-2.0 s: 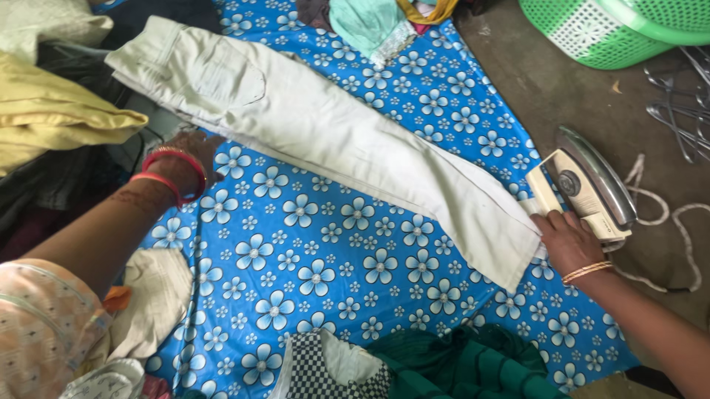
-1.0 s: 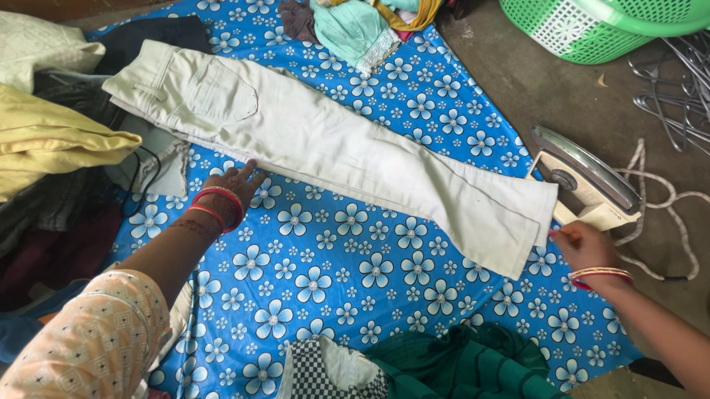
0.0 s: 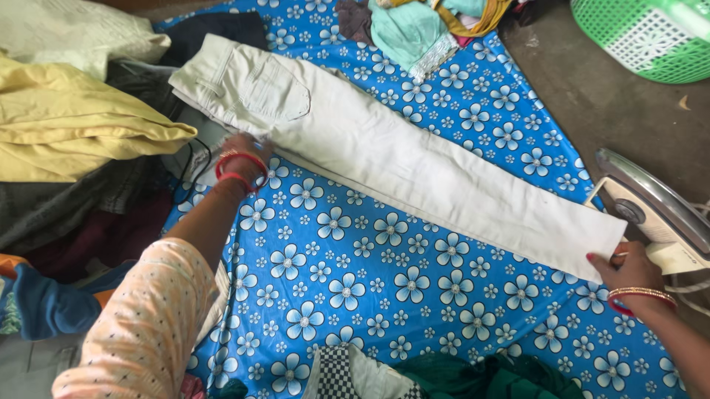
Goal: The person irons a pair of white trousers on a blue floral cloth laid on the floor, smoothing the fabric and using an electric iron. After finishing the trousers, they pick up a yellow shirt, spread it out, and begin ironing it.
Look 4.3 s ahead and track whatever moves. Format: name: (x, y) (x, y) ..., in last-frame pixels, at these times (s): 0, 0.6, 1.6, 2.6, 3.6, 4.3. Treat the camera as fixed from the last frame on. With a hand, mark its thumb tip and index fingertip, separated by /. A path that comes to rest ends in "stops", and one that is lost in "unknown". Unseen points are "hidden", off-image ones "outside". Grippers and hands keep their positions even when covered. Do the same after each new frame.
white trousers: (377, 150) (368, 147) (275, 149) (268, 161) (283, 150) (283, 150)
cream electric iron: (649, 216) (649, 216) (649, 216) (649, 216) (649, 216) (637, 190)
left hand: (271, 144)/(253, 146) (227, 83)/(209, 96) (86, 134)/(55, 115) (244, 126)/(258, 111) (331, 216)/(334, 166) (364, 228)/(369, 181)
right hand: (592, 261)/(624, 254) (570, 258)/(587, 254) (545, 178)/(567, 159) (514, 169)/(513, 154) (519, 195)/(530, 167) (627, 185)/(658, 180)

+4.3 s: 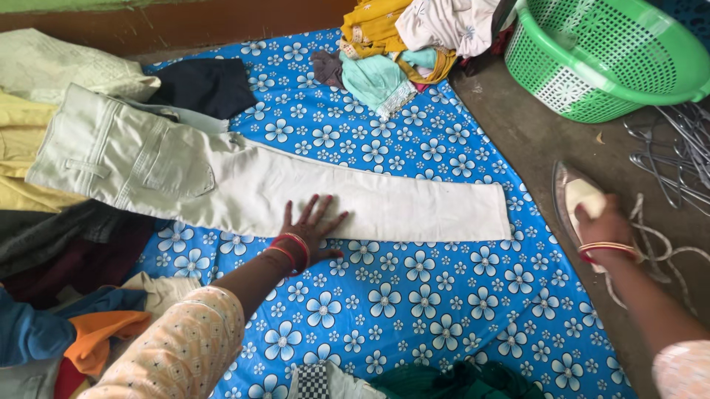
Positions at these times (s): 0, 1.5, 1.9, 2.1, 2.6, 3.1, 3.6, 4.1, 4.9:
cream electric iron: (586, 213) (451, 195) (469, 192) (468, 192) (492, 191) (429, 208) (430, 207) (432, 202) (480, 212)
left hand: (344, 258)/(347, 212) (329, 236)/(320, 194) (329, 235)/(322, 194) (329, 234)/(321, 192) (297, 243)/(290, 204) (292, 253)/(279, 201) (292, 256)/(281, 202) (291, 256)/(282, 203) (268, 268)/(281, 206)
right hand: (578, 209)/(603, 204) (436, 187)/(460, 171) (449, 173)/(479, 166) (453, 181)/(468, 175) (492, 160)/(506, 172) (420, 199)/(433, 183) (419, 201)/(432, 185) (422, 193)/(437, 178) (473, 198)/(495, 191)

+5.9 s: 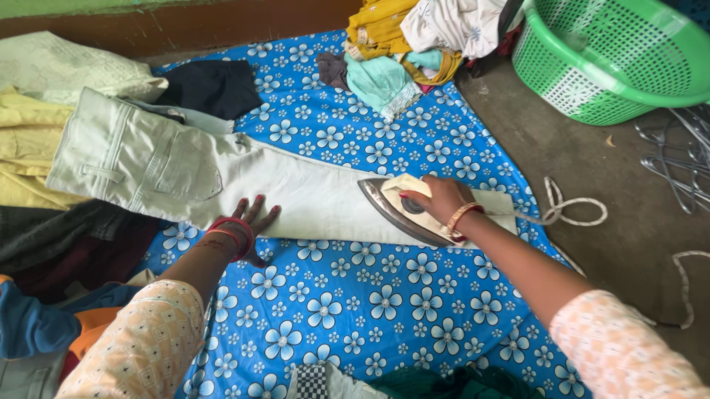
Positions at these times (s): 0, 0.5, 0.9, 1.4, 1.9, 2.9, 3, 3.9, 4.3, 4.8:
white trousers: (268, 190) (268, 190) (268, 190) (268, 190) (264, 188) (369, 227) stops
cream electric iron: (408, 208) (404, 202) (410, 241) (538, 224) (584, 218) (552, 220) (525, 225) (413, 237) (414, 243) (406, 237)
left hand: (264, 272)/(280, 208) (268, 271)/(281, 207) (265, 266)/(282, 209) (325, 247)/(326, 220) (481, 253)/(483, 237) (316, 222)/(339, 212) (277, 213)/(276, 194) (206, 183)/(182, 182) (198, 206)/(167, 204) (203, 216)/(200, 210)
right hand: (402, 193)/(424, 182) (393, 187)/(417, 182) (405, 248)/(413, 226) (530, 197)/(547, 206) (591, 191)/(613, 206) (557, 209)/(578, 201) (531, 215)/(549, 202) (409, 232)/(435, 219) (406, 235)/(428, 222) (399, 228)/(421, 215)

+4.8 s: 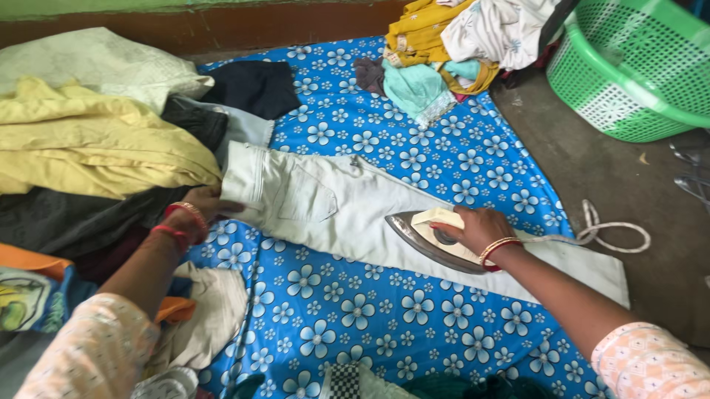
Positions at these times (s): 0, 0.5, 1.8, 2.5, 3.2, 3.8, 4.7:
cream electric iron: (440, 238) (427, 234) (453, 226) (414, 224) (387, 227) (396, 224) (550, 266)
left hand: (239, 207)/(235, 201) (252, 169)/(220, 166) (285, 218)/(267, 175) (287, 234)/(256, 184) (287, 236)/(259, 187) (282, 239)/(257, 188) (278, 240)/(257, 189)
right hand: (436, 229)/(456, 218) (424, 232)/(443, 219) (447, 206)/(473, 205) (411, 212)/(432, 201) (386, 222)/(401, 206) (393, 216)/(409, 202) (559, 251)/(579, 246)

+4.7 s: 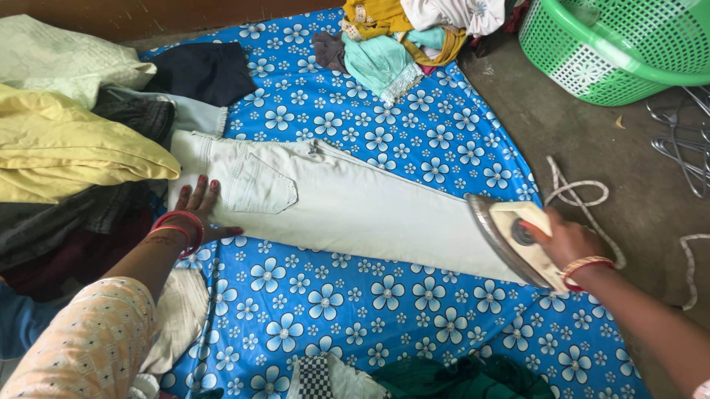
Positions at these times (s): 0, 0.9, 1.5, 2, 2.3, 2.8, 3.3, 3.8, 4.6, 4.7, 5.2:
cream electric iron: (519, 242) (399, 183) (279, 185) (275, 189) (271, 207) (290, 186) (284, 187) (280, 178) (283, 186) (280, 188) (232, 165)
left hand: (240, 235)/(215, 183) (225, 238)/(205, 191) (222, 243)/(204, 190) (219, 247)/(204, 192) (214, 248)/(202, 191) (204, 199)/(172, 182) (211, 199)/(180, 189) (218, 184)/(186, 152) (182, 205)/(177, 204) (180, 203)/(173, 201) (181, 200)/(170, 199)
right hand: (527, 227)/(547, 219) (396, 177)/(413, 155) (273, 172)/(289, 157) (268, 176)/(284, 159) (268, 200)/(280, 180) (286, 176)/(301, 161) (279, 174)/(296, 160) (276, 168)/(294, 153) (277, 174)/(295, 158) (272, 181)/(288, 162) (225, 153)/(241, 135)

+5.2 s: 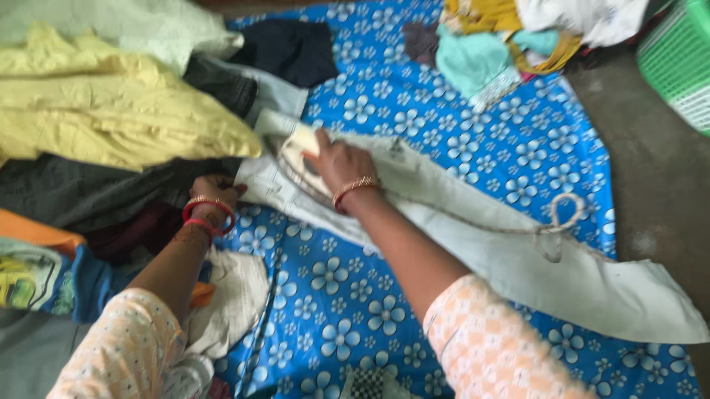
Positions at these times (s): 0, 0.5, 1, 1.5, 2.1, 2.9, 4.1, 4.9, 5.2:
white trousers: (438, 218) (436, 214) (434, 219) (428, 228) (462, 238) stops
cream electric iron: (308, 164) (306, 168) (324, 222) (536, 298) (544, 274) (640, 308) (559, 252) (447, 215) (440, 229)
left hand: (245, 187)/(235, 183) (248, 189)/(236, 187) (250, 190)/(236, 186) (239, 193)/(224, 189) (307, 201)/(292, 144) (343, 236)/(340, 181) stops
right hand: (304, 151)/(322, 133) (299, 159)/(317, 139) (325, 225)/(334, 202) (546, 301)/(554, 271) (550, 268)/(567, 250) (653, 298)/(680, 289) (566, 228)/(592, 222) (447, 203)/(466, 183) (431, 219)/(451, 204)

